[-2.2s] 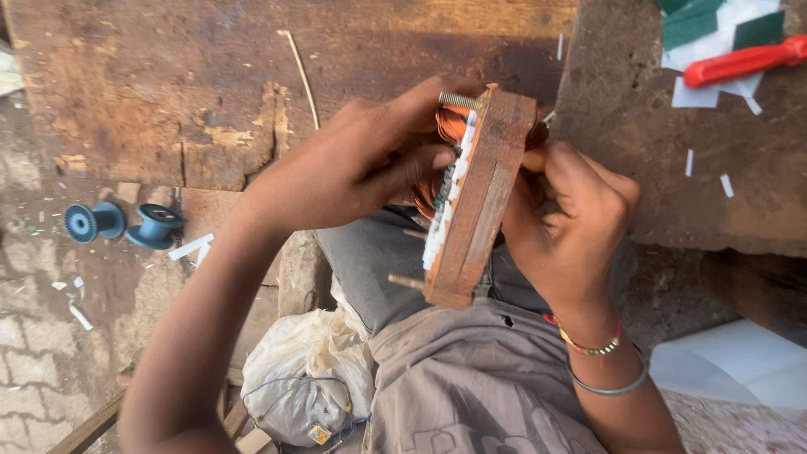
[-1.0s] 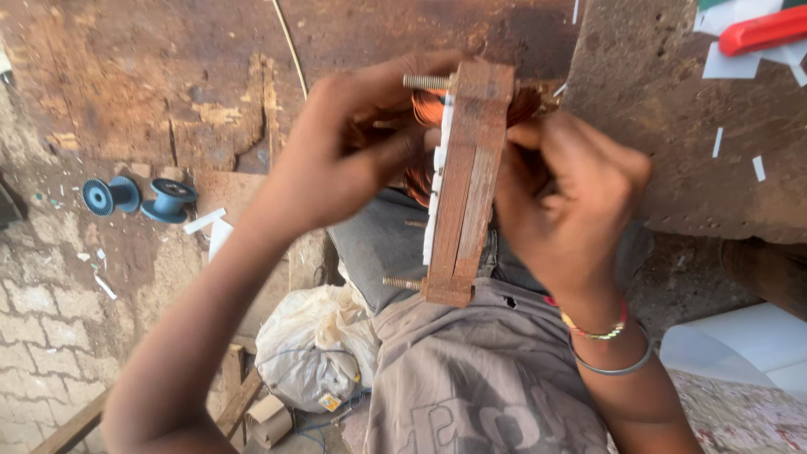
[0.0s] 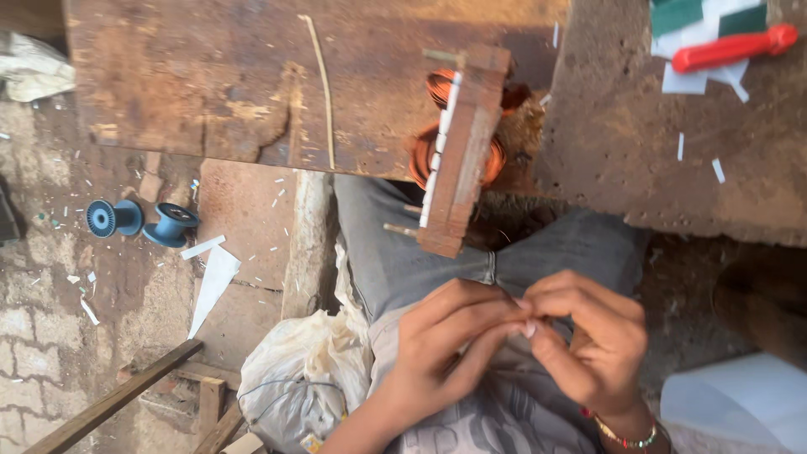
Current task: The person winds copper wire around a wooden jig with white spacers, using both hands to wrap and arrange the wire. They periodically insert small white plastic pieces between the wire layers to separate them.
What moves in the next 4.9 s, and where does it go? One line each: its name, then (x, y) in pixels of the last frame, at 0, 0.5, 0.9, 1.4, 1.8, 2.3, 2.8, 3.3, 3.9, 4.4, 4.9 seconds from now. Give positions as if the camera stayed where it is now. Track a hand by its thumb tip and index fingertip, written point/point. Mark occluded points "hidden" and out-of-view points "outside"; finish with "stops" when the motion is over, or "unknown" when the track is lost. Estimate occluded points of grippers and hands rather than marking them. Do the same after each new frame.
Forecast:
brown stator core with copper windings and white spacers: (460, 149) (460, 149) (460, 149) (479, 164) (485, 161) (490, 160) (486, 153) (476, 156) (469, 156) (470, 165) (472, 164)
small white plastic insulation piece: (526, 323) (516, 303) (509, 281) hidden hidden hidden hidden hidden (505, 131) hidden hidden
left hand: (501, 328)/(506, 301) (502, 312)/(507, 292) (456, 302)/(468, 289) (455, 128)/(447, 62) (458, 131)/(436, 71) (463, 129)/(438, 70) (455, 123)/(442, 66) (442, 128)/(448, 84) (441, 124)/(454, 65) (443, 137)/(467, 58) (456, 131)/(456, 74)
right hand: (534, 320)/(534, 310) (534, 297)/(536, 292) (535, 276)/(533, 261) (519, 145)/(520, 135) (507, 139)/(512, 139) (495, 139)/(510, 135) (517, 132)/(514, 136) (512, 123)/(506, 123) (493, 144)/(516, 132) (511, 140)/(511, 131) (506, 145)/(515, 130)

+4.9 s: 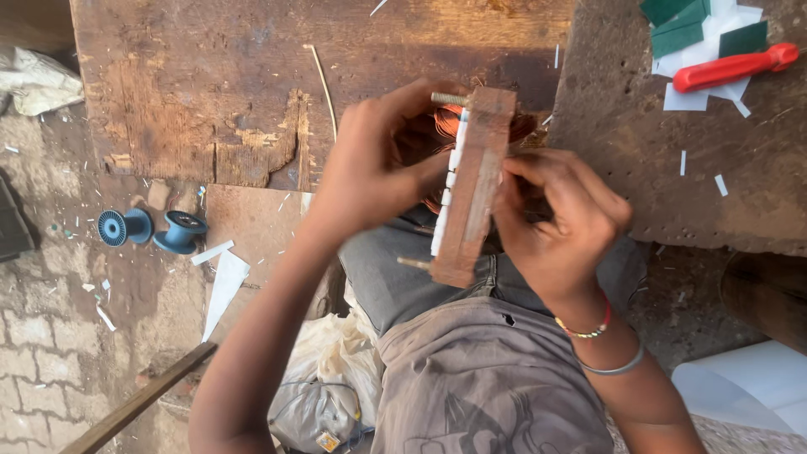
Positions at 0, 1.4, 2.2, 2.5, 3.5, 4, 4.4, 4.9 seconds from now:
brown stator core with copper windings and white spacers: (473, 184) (463, 182) (464, 187) (477, 210) (496, 160) (507, 158) (486, 156) (474, 157)
left hand: (457, 152)/(457, 96) (430, 166)/(456, 121) (427, 201)/(414, 117) (375, 206)/(382, 173) (463, 150)/(443, 117) (459, 150)/(427, 111) (450, 134)/(426, 105) (431, 134)/(428, 116)
right hand: (507, 165)/(516, 152) (508, 163)/(527, 176) (519, 253)/(533, 180) (518, 177)/(481, 156) (476, 208)/(461, 207) (469, 206)/(470, 212) (465, 218)/(458, 210) (461, 248)/(465, 240)

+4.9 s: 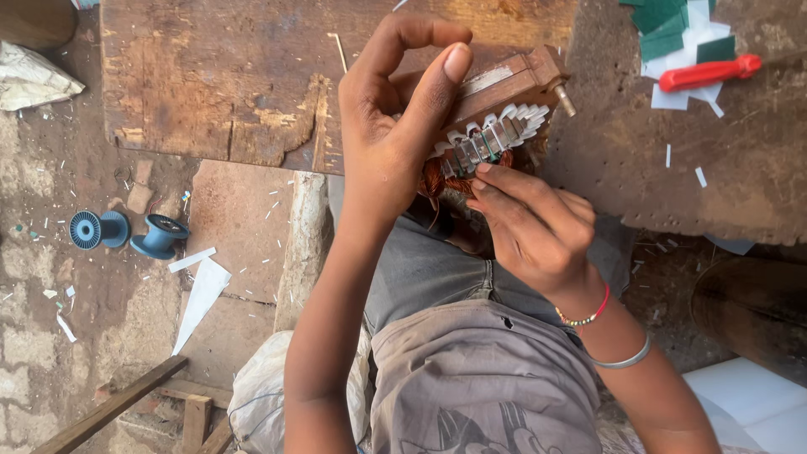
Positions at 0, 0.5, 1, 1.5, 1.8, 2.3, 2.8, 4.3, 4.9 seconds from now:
brown stator core with copper windings and white spacers: (485, 111) (506, 126) (505, 109) (504, 103) (510, 116) (495, 113) (480, 136) (470, 108) (504, 95)
left hand: (460, 63)/(455, 54) (479, 93)/(478, 61) (474, 82)/(469, 68) (477, 71)/(471, 61) (483, 80)/(479, 71) (469, 122)/(447, 66) (471, 123)/(407, 38) (485, 80)/(443, 5) (507, 191)/(489, 130)
right hand: (471, 197)/(477, 184) (480, 182)/(482, 170) (460, 203)/(466, 185) (469, 232)/(465, 211) (516, 146)/(528, 145) (551, 196)/(553, 152) (532, 53)/(495, 100) (467, 195)/(512, 145) (521, 178)/(535, 135)

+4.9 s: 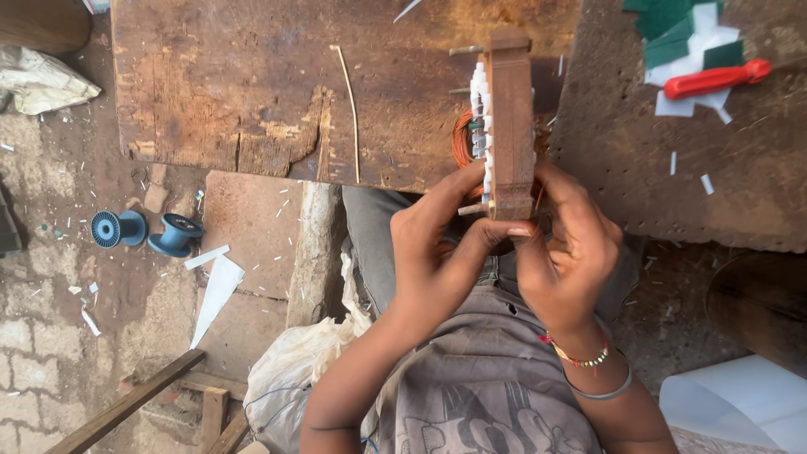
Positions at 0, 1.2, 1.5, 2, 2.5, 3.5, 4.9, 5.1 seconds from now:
brown stator core with copper windings and white spacers: (507, 129) (487, 126) (500, 114) (508, 103) (508, 104) (469, 115) (494, 121) (508, 135)
left hand: (512, 222)/(493, 164) (473, 90)/(471, 73) (521, 109)/(499, 89) (529, 110)/(497, 92) (524, 112)/(496, 91) (489, 75)/(489, 87) (522, 232)/(420, 93) (531, 196)/(464, 89)
right hand: (526, 208)/(539, 167) (598, 59)/(570, 44) (494, 200)/(509, 180) (484, 186)/(493, 170) (474, 184)/(482, 172) (466, 217)/(532, 143) (614, 176)/(659, 134) (706, 174)/(742, 150)

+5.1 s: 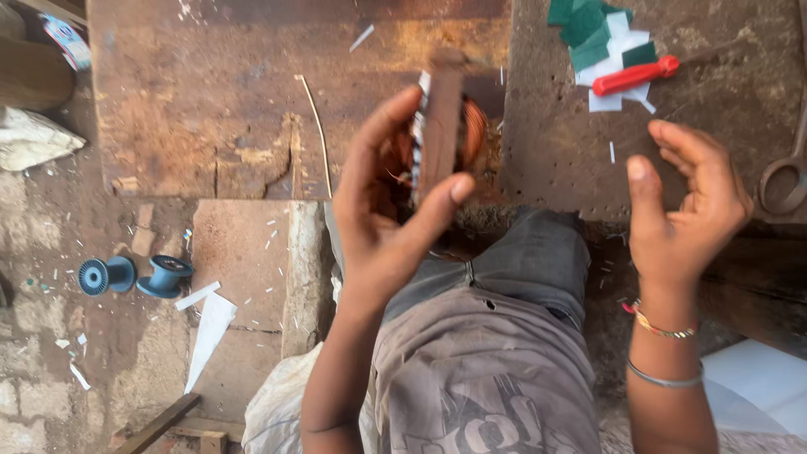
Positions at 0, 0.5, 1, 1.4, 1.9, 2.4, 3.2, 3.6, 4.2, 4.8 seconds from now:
brown stator core with copper windings and white spacers: (441, 132) (453, 154) (453, 147) stops
loose loop of copper wire: hidden hidden hidden (757, 309) (547, 319) (550, 320) (579, 282) (614, 268) (597, 254) (591, 262)
left hand: (470, 185)/(402, 97) (458, 216)/(391, 120) (366, 267)/(332, 243) (453, 316)/(459, 292) (507, 309)/(512, 289) (364, 283)/(374, 265) (442, 286)/(431, 252) (397, 210)/(388, 181) (411, 226)/(399, 209) (409, 220)/(393, 192)
right hand: (633, 154)/(661, 130) (713, 104)/(713, 100) (728, 154)/(724, 148) (741, 260)/(723, 246) (577, 324)/(565, 302) (592, 323)/(574, 313) (621, 290)/(604, 284) (657, 283)/(632, 283) (636, 260)/(615, 264) (627, 268)/(610, 268)

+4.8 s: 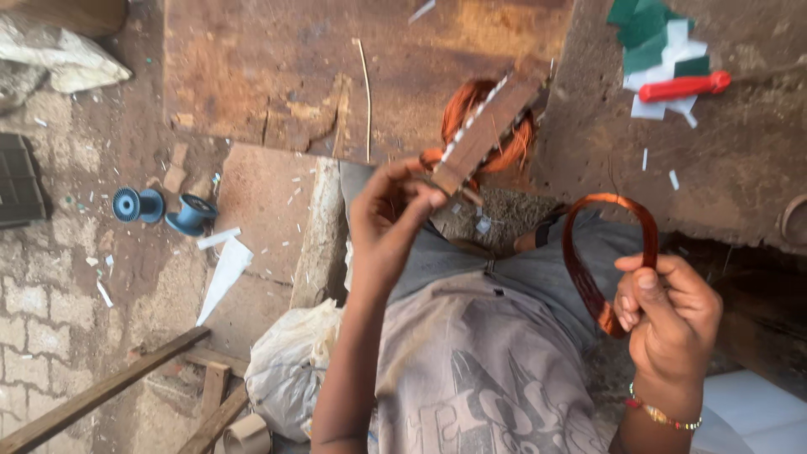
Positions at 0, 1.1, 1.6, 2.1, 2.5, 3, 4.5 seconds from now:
loose loop of copper wire: (609, 262) (552, 287) (554, 285) (642, 249) (603, 201) (593, 195) (556, 199)
left hand: (438, 196)/(426, 167) (484, 297)/(484, 259) (475, 252)/(486, 288) (461, 223)/(404, 159) (431, 138)/(451, 112) (470, 109)/(477, 100) (421, 47)/(405, 56)
right hand: (645, 272)/(627, 270) (584, 289)/(570, 284) (617, 313)/(631, 277) (581, 244)/(608, 182) (526, 191)/(544, 125) (509, 180)/(541, 119) (523, 135)/(529, 141)

